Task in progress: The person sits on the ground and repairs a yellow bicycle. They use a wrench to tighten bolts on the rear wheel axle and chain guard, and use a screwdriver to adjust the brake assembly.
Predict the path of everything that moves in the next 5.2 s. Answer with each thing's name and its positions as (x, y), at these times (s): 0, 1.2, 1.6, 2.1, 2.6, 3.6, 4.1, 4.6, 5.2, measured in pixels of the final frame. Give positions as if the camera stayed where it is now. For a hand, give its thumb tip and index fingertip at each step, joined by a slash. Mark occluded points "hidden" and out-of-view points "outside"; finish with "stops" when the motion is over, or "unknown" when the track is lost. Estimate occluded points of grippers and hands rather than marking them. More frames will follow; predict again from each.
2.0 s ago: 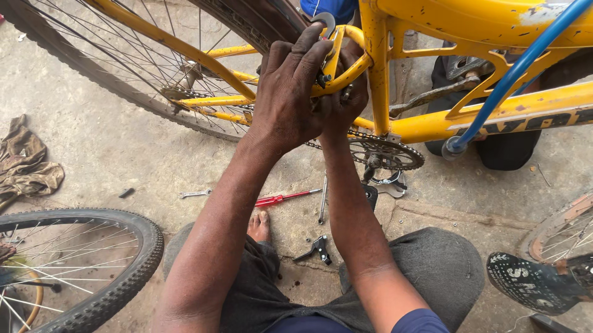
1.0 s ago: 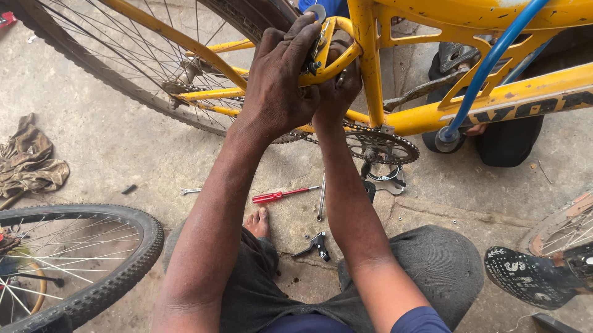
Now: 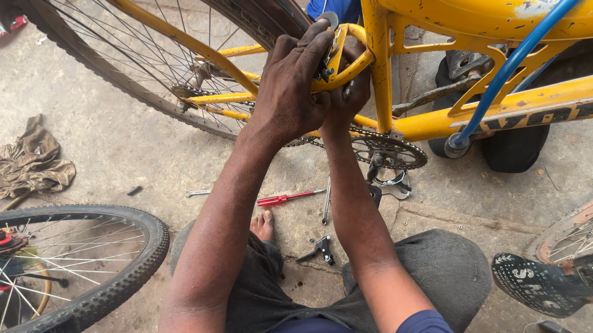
small silver wrench: (348, 90) hidden (347, 91) (339, 84) (341, 86) (335, 90) (330, 92) (330, 92) (333, 97)
left hand: (317, 95)/(327, 26) (309, 78)/(328, 40) (309, 75)/(325, 48) (312, 75)/(327, 47) stops
right hand: (337, 67)/(343, 51) (329, 112)/(325, 111) (344, 101)/(347, 81) (340, 86)/(340, 71) (341, 97)/(346, 80) (333, 97)/(340, 79) (328, 91)/(334, 73) (326, 97)/(329, 80) (332, 98)/(330, 85)

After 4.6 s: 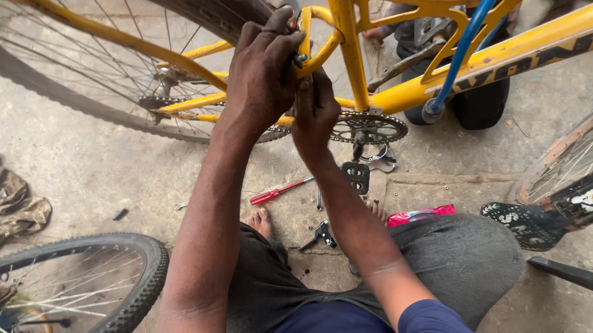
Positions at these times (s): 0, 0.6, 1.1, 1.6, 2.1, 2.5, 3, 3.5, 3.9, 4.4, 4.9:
small silver wrench: (309, 78) (312, 82) (335, 68) (330, 71) (326, 75) (323, 77) (308, 85) (330, 73) (309, 82) (336, 72) (341, 51)
right hand: (305, 83)/(305, 67) (312, 83)/(307, 71) (342, 75)/(340, 75) (312, 74)/(309, 68) (319, 73)/(312, 63) (321, 82)/(322, 64) (303, 84)/(310, 63) (328, 82)/(323, 66) (305, 83)/(311, 62) (334, 81)/(331, 63) (346, 65)/(342, 76)

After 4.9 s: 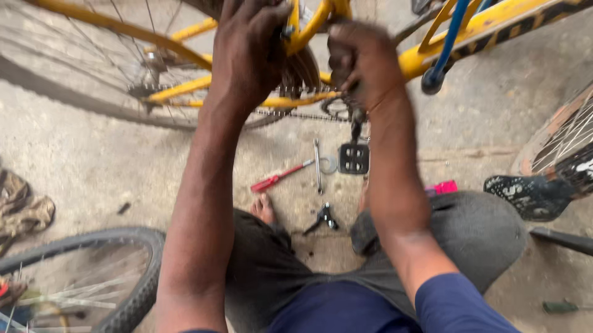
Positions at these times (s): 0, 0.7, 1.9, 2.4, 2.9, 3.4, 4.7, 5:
small silver wrench: (334, 32) (326, 54) (328, 45) (299, 76) (305, 73) (322, 54) (321, 39) (303, 68)
left hand: (277, 39)/(287, 16) (275, 49)/(284, 23) (281, 53)/(288, 22) (286, 56)/(292, 26) (281, 53)/(289, 24) stops
right hand: (339, 46)/(336, 59) (327, 63)/(320, 52) (324, 62)/(324, 63) (295, 75)/(297, 53) (305, 77)/(306, 57) (327, 57)/(320, 50) (328, 49)/(325, 64) (303, 75)/(301, 56)

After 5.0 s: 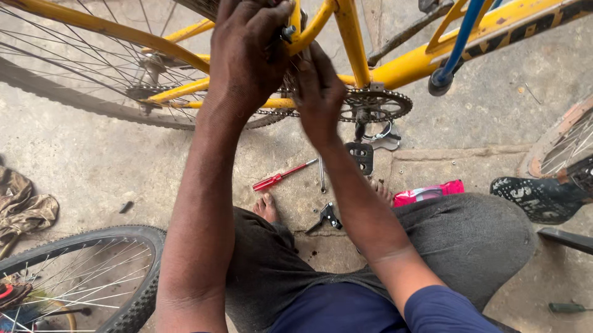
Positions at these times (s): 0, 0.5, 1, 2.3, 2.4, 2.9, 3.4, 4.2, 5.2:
small silver wrench: (307, 56) (333, 42) (306, 56) hidden hidden (337, 45) (310, 54) (319, 49) (299, 55)
right hand: (307, 64)/(305, 43) (348, 46)/(337, 41) (308, 53)/(308, 38) (302, 54)/(297, 42) (293, 59)/(295, 42) (342, 50)/(329, 42) (311, 54)/(311, 45) (318, 46)/(314, 39) (299, 56)/(300, 37)

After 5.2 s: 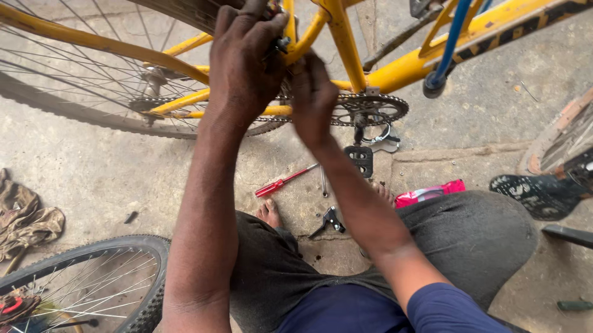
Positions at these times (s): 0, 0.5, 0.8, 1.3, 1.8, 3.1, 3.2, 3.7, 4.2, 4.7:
small silver wrench: (300, 63) (308, 71) (310, 70) (312, 69) (339, 45) (334, 68) (324, 71) (320, 73) (323, 69) (322, 66)
left hand: (277, 53)/(280, 18) (279, 54)/(285, 20) (280, 52)/(285, 18) (280, 49)/(287, 21) (280, 46)/(288, 16) (279, 45)/(292, 24) (283, 45)/(289, 20) (285, 49)/(296, 15) stops
right hand: (301, 64)/(301, 46) (318, 82)/(319, 61) (305, 70)/(309, 46) (316, 82)/(320, 60) (354, 34)/(339, 32) (340, 85)/(338, 65) (331, 90)/(330, 69) (324, 91)/(327, 70) (327, 86)/(327, 66) (334, 66)/(330, 53)

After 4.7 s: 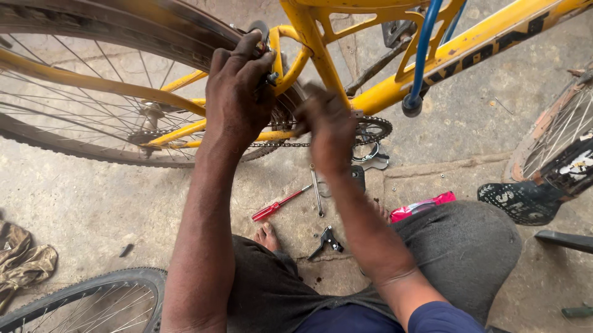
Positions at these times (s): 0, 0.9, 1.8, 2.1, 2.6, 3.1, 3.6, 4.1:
small silver wrench: (300, 93) (289, 97) (311, 86) (311, 93) (318, 64) (318, 67) (318, 71) (319, 75)
left hand: (266, 80)/(269, 52) (268, 81)/(270, 52) (269, 82)/(271, 55) (266, 83)/(270, 56) (271, 82)/(272, 57) (269, 86)/(263, 63) (261, 80)/(259, 41) (268, 81)/(260, 47)
right hand: (311, 92)/(306, 80) (294, 113)/(295, 97) (318, 90)/(311, 82) (327, 98)/(321, 87) (344, 68)/(331, 63) (291, 118)/(288, 103) (305, 113)/(298, 101) (344, 73)/(333, 69)

